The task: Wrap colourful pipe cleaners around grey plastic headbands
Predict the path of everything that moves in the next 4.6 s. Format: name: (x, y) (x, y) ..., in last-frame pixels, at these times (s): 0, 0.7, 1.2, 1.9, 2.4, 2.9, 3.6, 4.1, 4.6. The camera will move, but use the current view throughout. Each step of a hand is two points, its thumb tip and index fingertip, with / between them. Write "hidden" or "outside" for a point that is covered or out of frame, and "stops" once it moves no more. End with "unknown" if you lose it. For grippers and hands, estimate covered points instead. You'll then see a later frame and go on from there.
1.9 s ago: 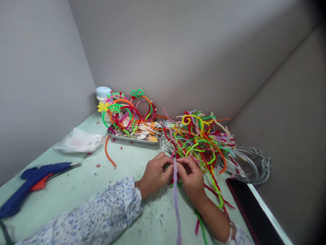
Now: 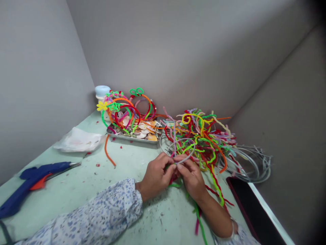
lilac pipe cleaner: (175, 139) (176, 139) (176, 139) (177, 140) (176, 141) (176, 141) (186, 143) (188, 146) (194, 152)
grey plastic headband: (188, 157) (187, 155) (187, 155) (188, 155) (187, 156) (186, 151) (180, 146) (179, 146) (182, 147)
left hand: (175, 165)/(175, 169) (173, 165)/(175, 167) (173, 165)/(176, 165) (173, 164)/(178, 164) (173, 163)/(177, 162) (170, 160)/(174, 158) (166, 157)/(171, 155) stops
right hand: (179, 164)/(175, 160) (179, 163)/(176, 163) (178, 163)/(174, 163) (178, 162)/(177, 166) (178, 163)/(175, 166) (176, 163)/(175, 159) (180, 162)/(181, 158) (185, 160)/(189, 154) (176, 168)/(178, 165)

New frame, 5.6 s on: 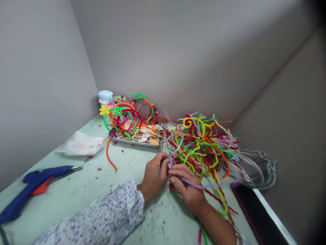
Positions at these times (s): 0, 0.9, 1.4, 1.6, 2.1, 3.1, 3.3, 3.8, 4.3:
lilac pipe cleaner: (196, 186) (201, 188) (202, 184) (206, 178) (218, 170) (211, 161) (212, 161) (214, 161) (217, 149)
grey plastic headband: (178, 148) (187, 159) (190, 162) (191, 163) (191, 165) (189, 162) (189, 162) (190, 163) (189, 160)
left hand: (167, 160)/(170, 159) (173, 165)/(176, 167) (173, 167)/(177, 168) (173, 168)/(177, 169) (173, 170)/(177, 171) (174, 168)/(178, 169) (174, 168)/(178, 168) (174, 168)/(178, 170) (173, 167)/(176, 167)
right hand: (173, 179)/(169, 174) (176, 168)/(176, 167) (176, 167)/(177, 168) (176, 167)/(177, 169) (176, 166)/(179, 171) (177, 169)/(177, 165) stops

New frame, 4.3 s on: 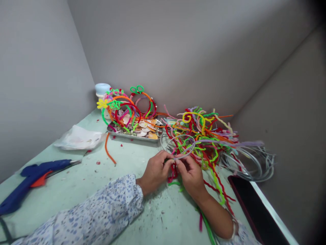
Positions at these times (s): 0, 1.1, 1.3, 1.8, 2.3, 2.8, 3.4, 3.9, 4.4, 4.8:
lilac pipe cleaner: (216, 142) (208, 142) (206, 143) (206, 144) (206, 145) (206, 145) (206, 146) (205, 144) (194, 136) (183, 143)
grey plastic headband: (188, 153) (188, 153) (188, 153) (188, 153) (187, 154) (188, 154) (188, 154) (187, 154) (185, 148) (179, 146)
left hand: (172, 160)/(175, 161) (173, 161)/(175, 162) (172, 160)/(175, 162) (172, 160)/(175, 160) (172, 160)/(177, 159) (172, 161)/(177, 160) (172, 161)/(176, 160) (172, 159)/(176, 159) (168, 156)/(172, 155) (164, 152)/(168, 151)
right hand: (177, 161)/(175, 158) (177, 161)/(175, 163) (177, 161)/(175, 163) (176, 161)/(175, 162) (177, 161)/(176, 165) (176, 161)/(176, 166) (176, 161)/(175, 165) (176, 161)/(175, 163) (175, 161)/(175, 159) (171, 172)/(168, 165)

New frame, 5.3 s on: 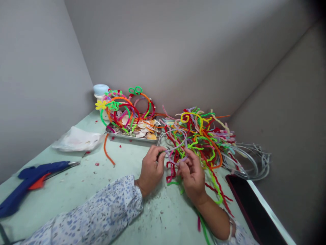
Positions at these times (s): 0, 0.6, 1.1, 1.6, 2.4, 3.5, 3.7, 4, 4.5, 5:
lilac pipe cleaner: (186, 147) (190, 164) (195, 169) (192, 177) (195, 176) (182, 206) (182, 203) (181, 203) (185, 204) (185, 203)
grey plastic headband: (179, 146) (179, 145) (186, 152) (187, 154) (187, 155) (184, 154) (184, 154) (185, 154) (190, 159) (189, 159)
left hand: (164, 153)/(168, 152) (164, 154)/(168, 153) (169, 158)/(173, 157) (169, 159)/(174, 159) (169, 160)/(174, 159) (170, 159)/(174, 160) (169, 157)/(174, 159) (170, 158)/(174, 157) (172, 160)/(176, 160) (170, 160)/(174, 160)
right hand: (181, 163)/(184, 150) (166, 181)/(164, 180) (174, 167)/(173, 161) (176, 171)/(169, 169) (175, 169)/(171, 163) (177, 165)/(176, 157) (177, 166)/(175, 161) (177, 165)/(173, 164) (173, 164)/(174, 174) (173, 165)/(173, 173)

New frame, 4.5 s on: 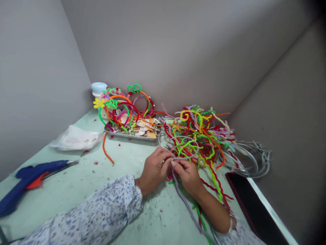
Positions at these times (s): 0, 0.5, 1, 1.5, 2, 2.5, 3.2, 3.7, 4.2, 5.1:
right hand: (172, 162)/(174, 172) (172, 163)/(173, 171) (173, 163)/(173, 172) (173, 163)/(173, 172) (174, 163)/(173, 171) (174, 162)/(172, 171) (174, 162)/(171, 170) (179, 157)/(176, 157) (179, 156)/(176, 161) (177, 156)/(176, 161)

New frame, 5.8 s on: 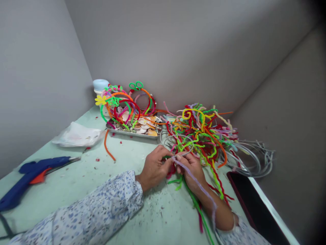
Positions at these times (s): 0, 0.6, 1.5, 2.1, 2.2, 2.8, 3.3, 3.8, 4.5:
lilac pipe cleaner: (201, 186) (194, 191) (203, 183) (214, 173) (214, 171) (212, 159) (209, 154) (210, 148) (206, 143)

